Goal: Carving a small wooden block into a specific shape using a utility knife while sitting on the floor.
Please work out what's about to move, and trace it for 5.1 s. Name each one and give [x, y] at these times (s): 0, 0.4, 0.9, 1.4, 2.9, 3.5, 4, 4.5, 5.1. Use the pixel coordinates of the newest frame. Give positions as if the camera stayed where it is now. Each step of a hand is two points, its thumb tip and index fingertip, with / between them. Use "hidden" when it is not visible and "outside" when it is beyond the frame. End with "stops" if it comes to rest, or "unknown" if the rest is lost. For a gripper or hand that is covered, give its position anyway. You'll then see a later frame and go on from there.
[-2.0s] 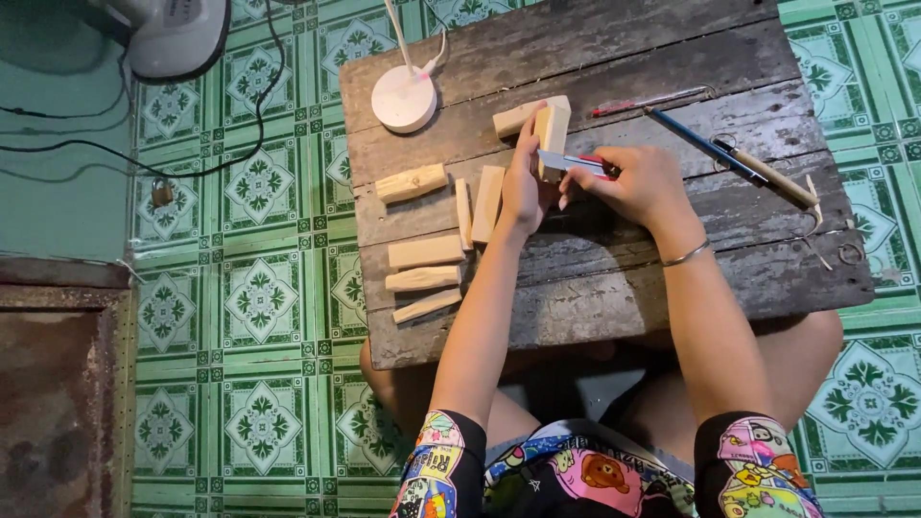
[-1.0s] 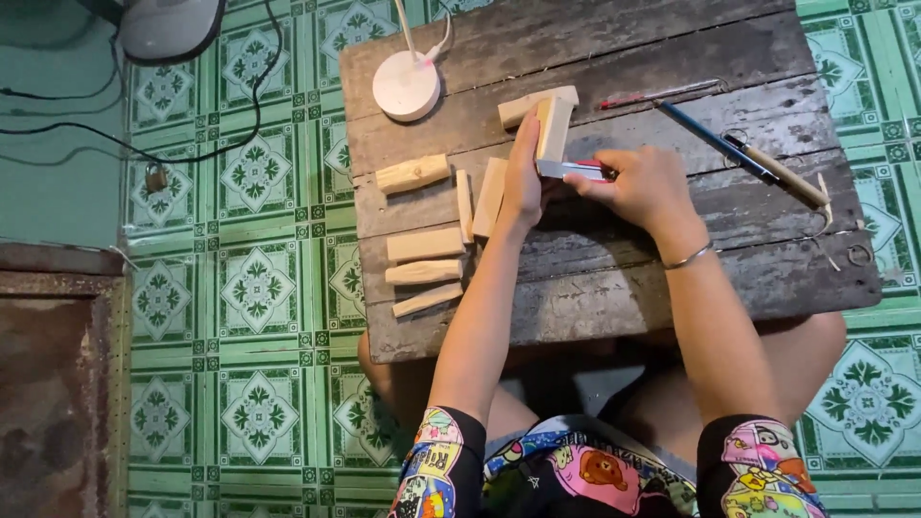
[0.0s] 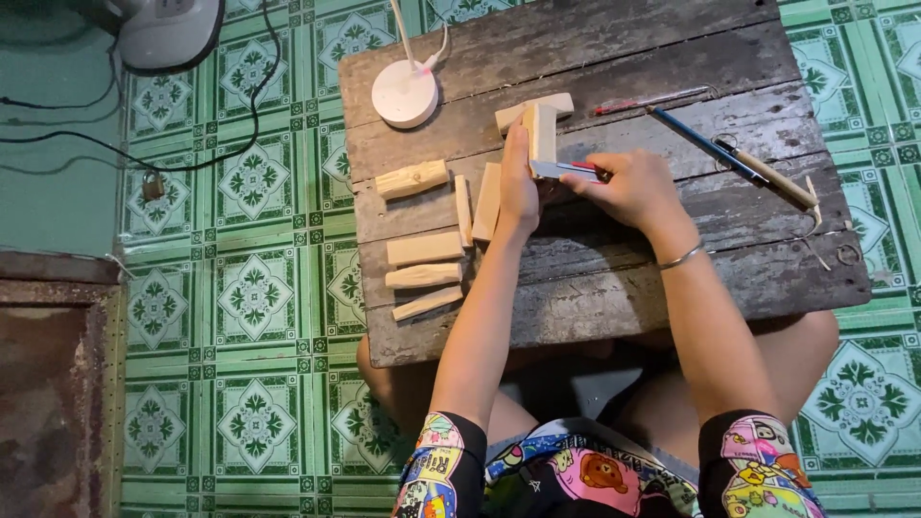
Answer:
pale wooden block with a jagged end: [543, 138] [564, 131] [566, 128] [558, 127] [557, 136] [561, 138] [559, 136] [553, 134] [561, 144]
red utility knife: [578, 171] [620, 126] [599, 143] [591, 155] [585, 171] [589, 165] [584, 171] [577, 175] [592, 159]
left hand: [523, 128]/[536, 106] [571, 135]/[549, 112] [574, 158]/[559, 119] [566, 156]/[549, 118] [538, 124]/[571, 138] [543, 130]/[577, 139] [543, 117]/[564, 107] [543, 129]/[556, 95] [546, 145]/[557, 106]
right hand: [564, 185]/[602, 188] [604, 133]/[625, 160] [581, 147]/[620, 170] [578, 161]/[608, 172] [571, 181]/[609, 188] [575, 174]/[614, 186] [568, 181]/[607, 191] [564, 188]/[604, 190] [578, 169]/[600, 166]

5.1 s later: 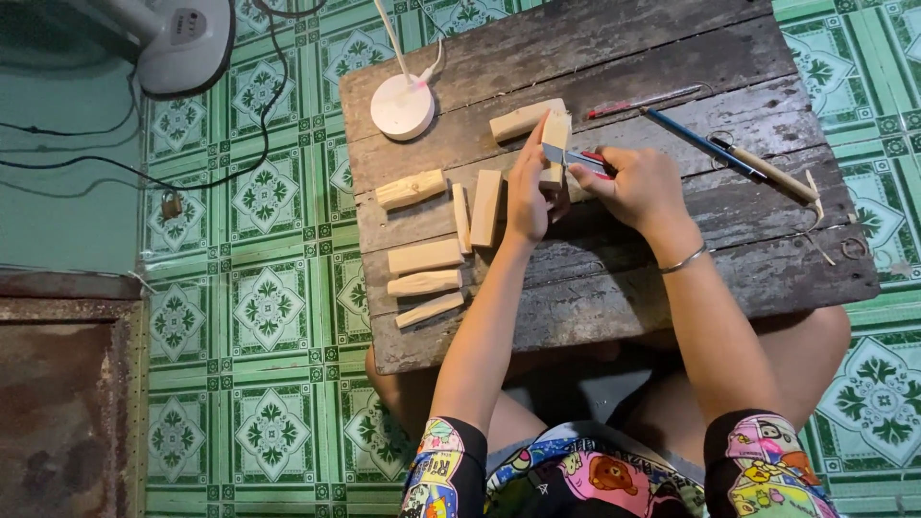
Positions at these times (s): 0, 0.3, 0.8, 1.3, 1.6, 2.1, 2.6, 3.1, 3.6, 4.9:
pale wooden block with a jagged end: [554, 148] [555, 149] [557, 149] [545, 147] [538, 142] [536, 142] [565, 157] [538, 144] [531, 141] [526, 139]
red utility knife: [587, 161] [586, 158] [589, 150] [587, 158] [573, 181] [574, 176] [612, 124] [580, 168] [566, 181] [564, 178]
left hand: [538, 150]/[549, 111] [544, 150]/[555, 113] [545, 147]/[555, 112] [532, 144]/[536, 108] [513, 137]/[525, 106] [513, 140]/[524, 109] [542, 155]/[561, 119] [524, 135]/[535, 116] [510, 124]/[532, 102] [502, 131]/[521, 111]
right hand: [572, 172]/[596, 168] [572, 169]/[596, 167] [576, 159]/[600, 170] [572, 161]/[602, 178] [557, 193]/[595, 198] [558, 190]/[596, 191] [595, 130]/[622, 155] [564, 173]/[592, 184] [554, 193]/[596, 195] [548, 191]/[592, 191]

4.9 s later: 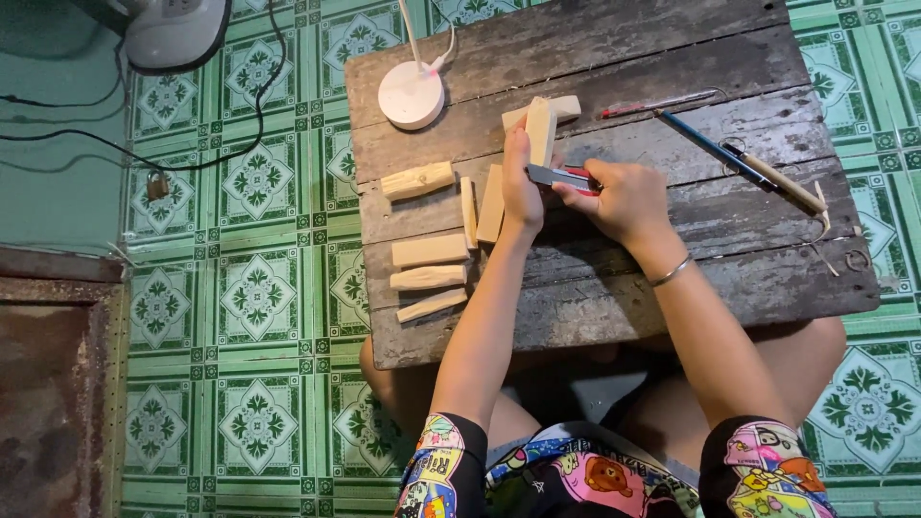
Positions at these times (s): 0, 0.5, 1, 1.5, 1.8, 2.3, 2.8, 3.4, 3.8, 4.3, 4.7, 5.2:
pale wooden block with a jagged end: [540, 137] [535, 137] [540, 139] [539, 140] [539, 138] [585, 152] [549, 140] [549, 136] [551, 136] [558, 141] stops
red utility knife: [574, 178] [572, 179] [576, 179] [575, 180] [574, 178] [642, 125] [581, 183] [584, 177] [582, 179] [594, 169] [600, 156] [601, 152]
left hand: [516, 127]/[536, 108] [511, 129]/[529, 107] [517, 130]/[532, 114] [514, 132]/[531, 111] [516, 129]/[534, 109] [566, 144]/[583, 126] [527, 128]/[543, 109] [525, 128]/[545, 109] [527, 123]/[548, 105] [543, 133]/[558, 108] [544, 136]/[564, 112] [544, 136]/[564, 116]
right hand: [558, 191]/[601, 192] [556, 191]/[597, 194] [560, 191]/[604, 190] [560, 194]/[603, 191] [558, 191]/[603, 193] [618, 124]/[635, 152] [564, 193]/[603, 196] [567, 187]/[607, 195] [565, 190]/[607, 199] [577, 180]/[605, 178] [583, 171]/[611, 166] [583, 160]/[616, 166]

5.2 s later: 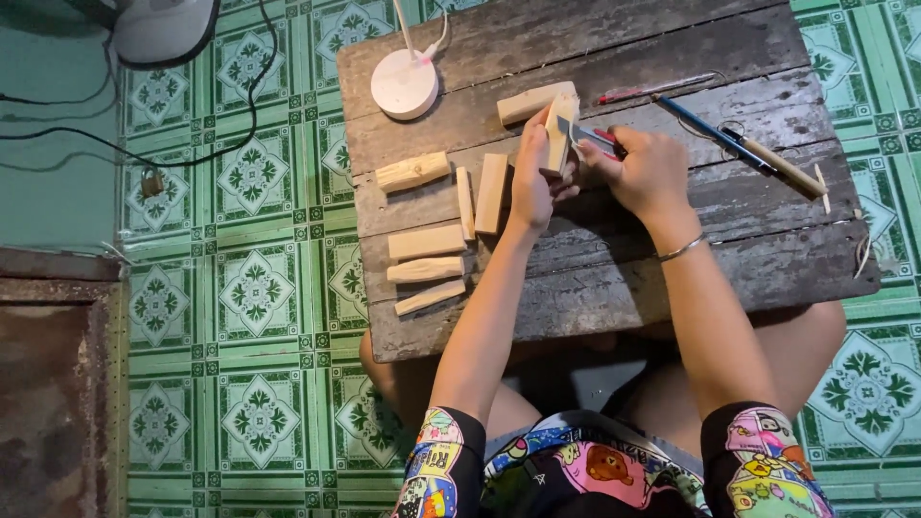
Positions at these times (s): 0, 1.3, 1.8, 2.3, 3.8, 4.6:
pale wooden block with a jagged end: [558, 134] [539, 121] [542, 120] [553, 125] [552, 130] [549, 121]
red utility knife: [597, 140] [568, 161] [571, 164] [583, 152] [593, 152] [575, 164]
left hand: [538, 124]/[558, 103] [521, 109]/[547, 90] [523, 110]/[545, 88] [529, 118]/[551, 91] [534, 117]/[565, 127] [530, 116]/[553, 103]
right hand: [579, 148]/[612, 153] [557, 177]/[596, 174] [559, 177]/[602, 180] [570, 164]/[611, 170] [576, 165]/[601, 163] [561, 182]/[606, 177]

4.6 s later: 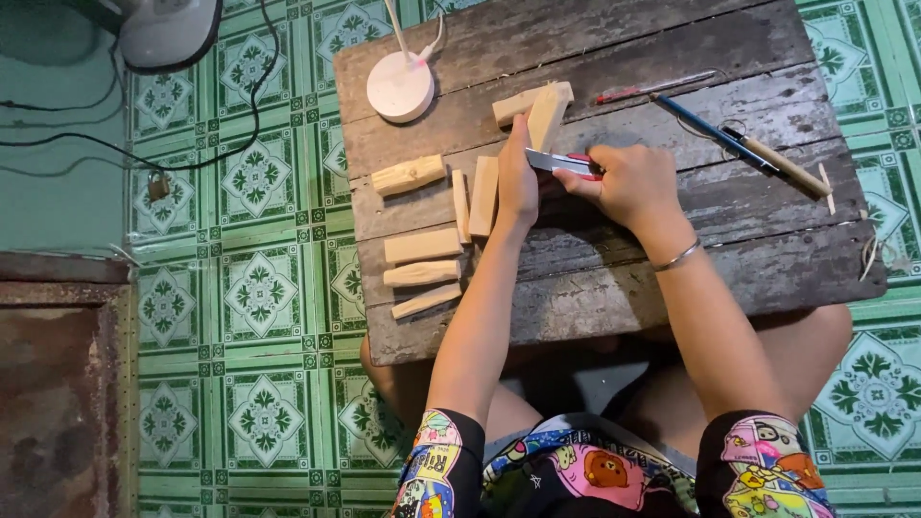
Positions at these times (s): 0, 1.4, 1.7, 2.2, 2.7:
pale wooden block with a jagged end: [544, 122] [545, 125] [551, 124] [577, 138] [556, 120]
red utility knife: [573, 164] [572, 164] [576, 162] [641, 103] [581, 155]
left hand: [524, 117]/[548, 104] [526, 111]/[561, 124] [530, 107]/[567, 136] [555, 129]/[585, 106] [540, 104]/[570, 127]
right hand: [559, 183]/[605, 177] [555, 179]/[600, 179] [561, 177]/[600, 171] [631, 103]/[653, 146] [564, 166]/[608, 172]

